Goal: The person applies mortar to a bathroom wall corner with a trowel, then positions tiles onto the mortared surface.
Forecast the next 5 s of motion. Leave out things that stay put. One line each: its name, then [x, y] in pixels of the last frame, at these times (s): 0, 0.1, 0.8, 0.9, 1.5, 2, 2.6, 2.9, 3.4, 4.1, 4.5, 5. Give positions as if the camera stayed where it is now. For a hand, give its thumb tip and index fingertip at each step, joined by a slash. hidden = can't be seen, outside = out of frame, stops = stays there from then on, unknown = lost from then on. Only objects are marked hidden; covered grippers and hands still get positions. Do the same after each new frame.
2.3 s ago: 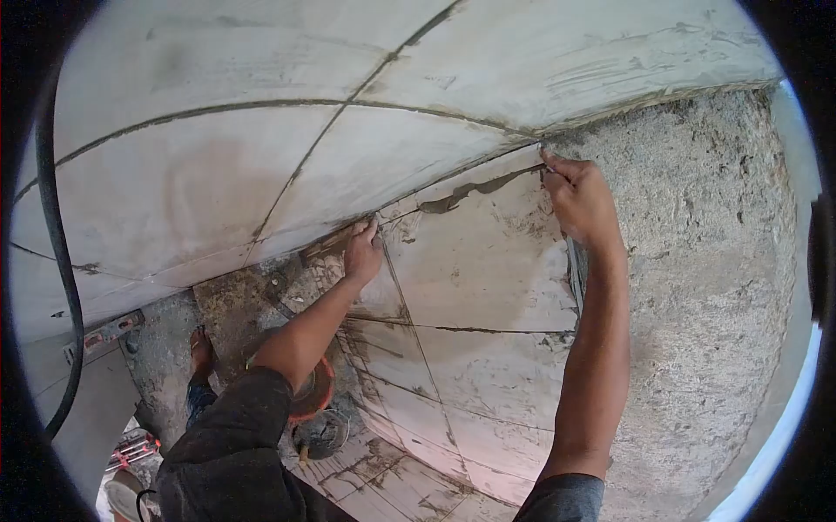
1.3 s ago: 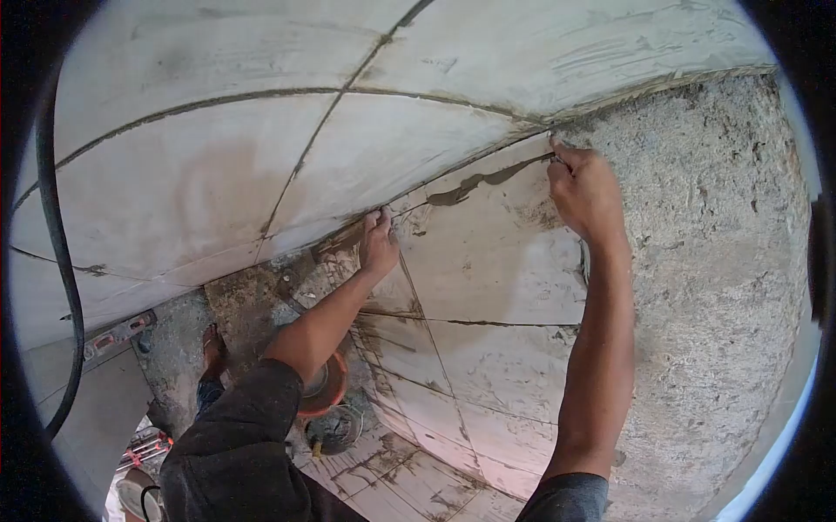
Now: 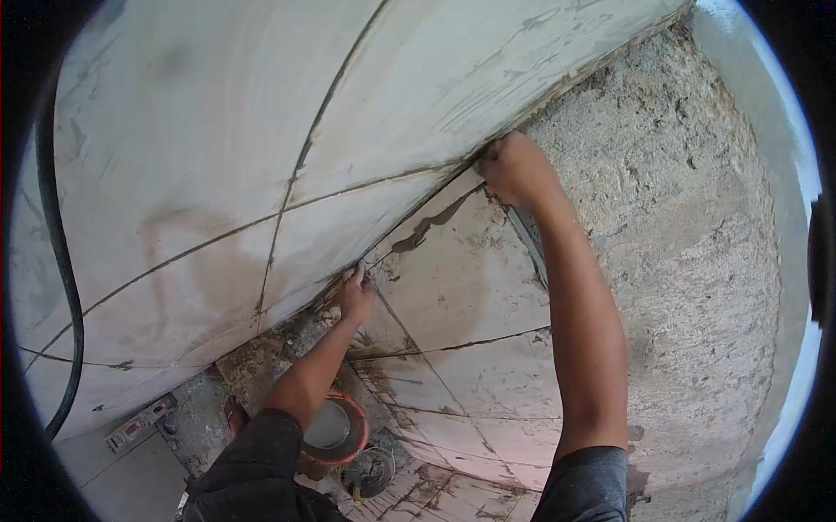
narrow white tile strip: [423, 214] [422, 217] [419, 215] [420, 216] [416, 217] [416, 217] [459, 256] [450, 274] [406, 215] [405, 216] [411, 217] [424, 214]
left hand: [369, 283]/[360, 264] [369, 283]/[357, 261] [368, 286]/[360, 261] [368, 286]/[359, 261] [236, 404]/[234, 398] [288, 387]/[284, 370] [519, 222]/[548, 206] [489, 240]/[506, 214] [371, 288]/[372, 269] [370, 282]/[364, 260] [369, 277]/[368, 263] [370, 278]/[371, 262]
right hand: [488, 161]/[497, 162] [488, 165]/[496, 164] [484, 166]/[492, 166] [486, 167]/[493, 166] [399, 477]/[403, 478] [405, 506]/[401, 510] outside/[376, 521] outside [417, 469]/[414, 470] [375, 497]/[375, 499] [482, 331]/[481, 330] [495, 177]/[495, 182]

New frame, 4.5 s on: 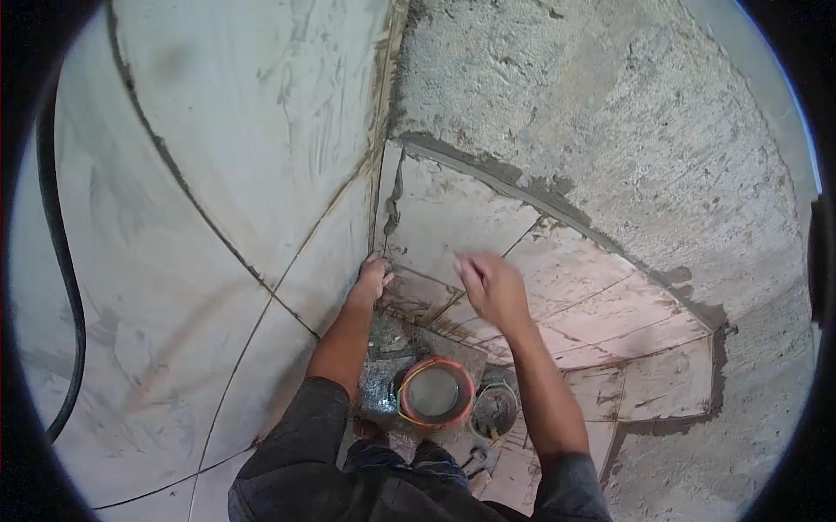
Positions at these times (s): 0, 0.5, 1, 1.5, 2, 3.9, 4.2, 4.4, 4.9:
narrow white tile strip: [385, 196] [384, 196] [384, 199] [383, 199] [384, 201] [384, 208] stops
left hand: [386, 262]/[379, 251] [386, 262]/[381, 249] [386, 262]/[383, 249] [386, 260]/[382, 249] [384, 261]/[378, 253] [360, 380]/[355, 372] [403, 259]/[401, 227] [430, 175]/[439, 154] [419, 155]/[413, 149]
right hand: [465, 268]/[468, 265] [402, 144]/[407, 146] [397, 145]/[405, 146] [406, 148]/[407, 150] [406, 147]/[407, 149] [488, 501]/[487, 503] [501, 443]/[497, 448] [512, 431]/[509, 437] [520, 436]/[518, 440]

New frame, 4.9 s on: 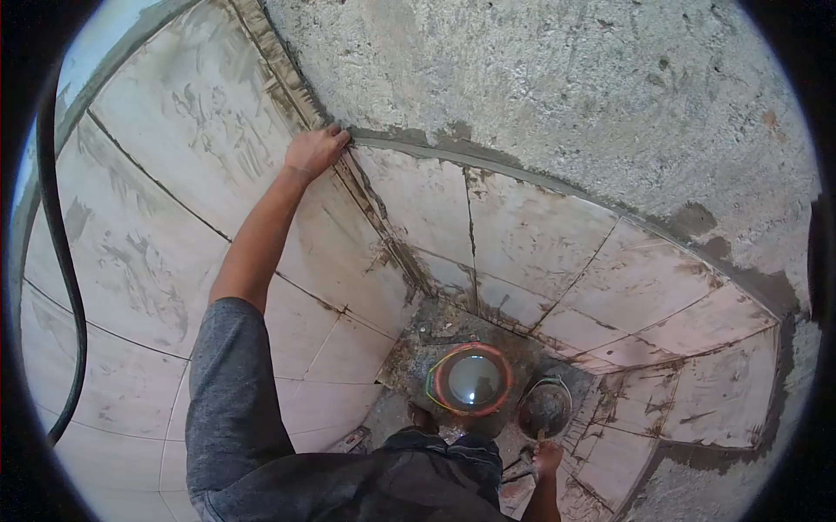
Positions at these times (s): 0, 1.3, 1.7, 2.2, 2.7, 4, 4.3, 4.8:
right hand: [545, 438]/[542, 442] [398, 239]/[396, 235] [398, 236]/[394, 233] [397, 236]/[393, 234] [399, 233]/[395, 232] [387, 237]/[387, 231] stops

